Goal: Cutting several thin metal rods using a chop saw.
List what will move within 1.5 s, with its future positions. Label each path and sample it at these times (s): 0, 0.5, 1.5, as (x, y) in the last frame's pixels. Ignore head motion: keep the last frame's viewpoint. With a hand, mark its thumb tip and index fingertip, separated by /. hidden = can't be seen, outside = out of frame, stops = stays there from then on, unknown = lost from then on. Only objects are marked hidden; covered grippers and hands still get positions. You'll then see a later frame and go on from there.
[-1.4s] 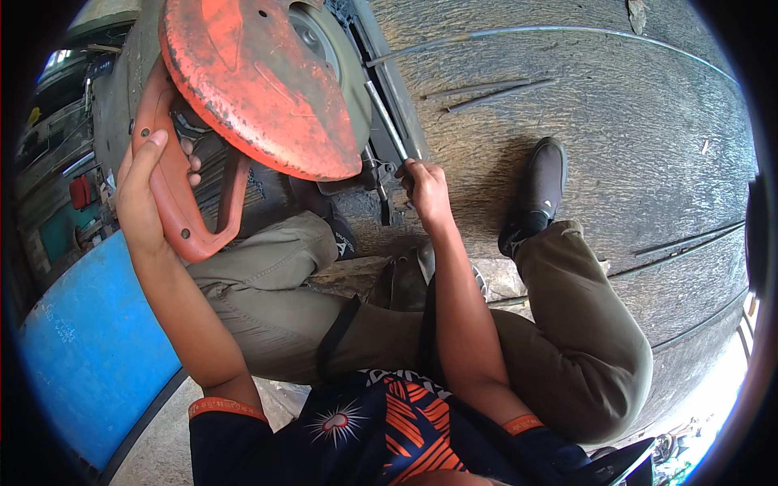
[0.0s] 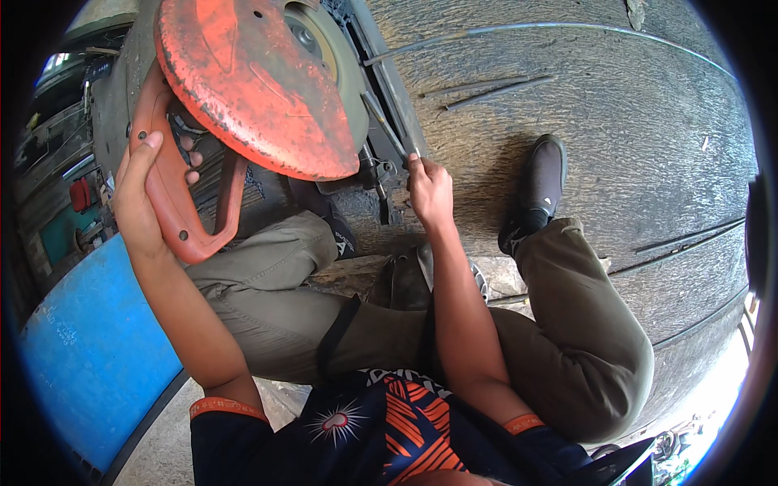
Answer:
short metal rod: (387, 130) (383, 123) (369, 128)
right hand: (407, 156)/(407, 174) (404, 154)/(394, 178) (388, 160)/(393, 183)

